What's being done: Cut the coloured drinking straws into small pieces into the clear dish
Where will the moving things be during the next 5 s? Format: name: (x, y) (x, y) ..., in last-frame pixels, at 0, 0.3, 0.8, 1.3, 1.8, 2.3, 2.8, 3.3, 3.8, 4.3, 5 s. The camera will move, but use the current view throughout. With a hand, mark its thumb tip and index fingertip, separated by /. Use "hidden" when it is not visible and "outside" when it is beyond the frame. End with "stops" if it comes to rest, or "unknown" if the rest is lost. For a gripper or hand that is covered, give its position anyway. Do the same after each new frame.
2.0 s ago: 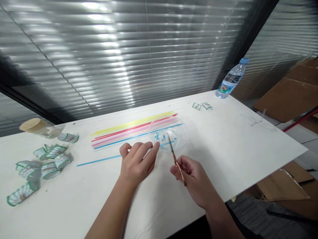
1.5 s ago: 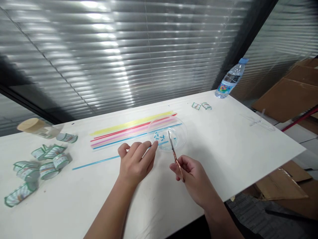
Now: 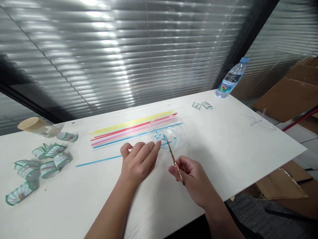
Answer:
blue drinking straw: (120, 156) (125, 150) (125, 151) (119, 152) (119, 151) (119, 151) (119, 152) (120, 152) (122, 151) (121, 152) (124, 152)
right hand: (168, 166)/(179, 175) (171, 161)/(179, 172) (171, 161)/(179, 174) (171, 161)/(180, 174) (172, 162)/(181, 175) (172, 162)/(181, 175) (174, 162)/(181, 176) (170, 166)/(179, 175) (171, 165)/(178, 174) (170, 164)/(178, 175) (169, 167)/(179, 176)

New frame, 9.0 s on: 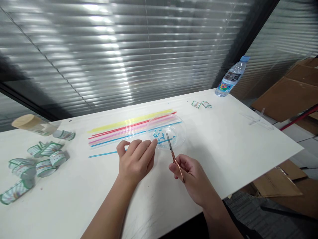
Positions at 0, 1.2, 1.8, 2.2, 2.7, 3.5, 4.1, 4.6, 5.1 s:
blue drinking straw: (126, 150) (127, 150) (126, 150) (127, 150) (127, 150) (129, 151) (135, 148) stops

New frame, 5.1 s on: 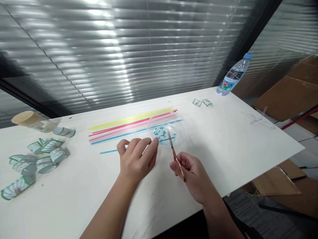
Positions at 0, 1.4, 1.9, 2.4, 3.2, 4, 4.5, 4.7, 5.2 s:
blue drinking straw: (136, 146) (136, 146) (136, 146) (136, 147) (143, 144) (141, 144) stops

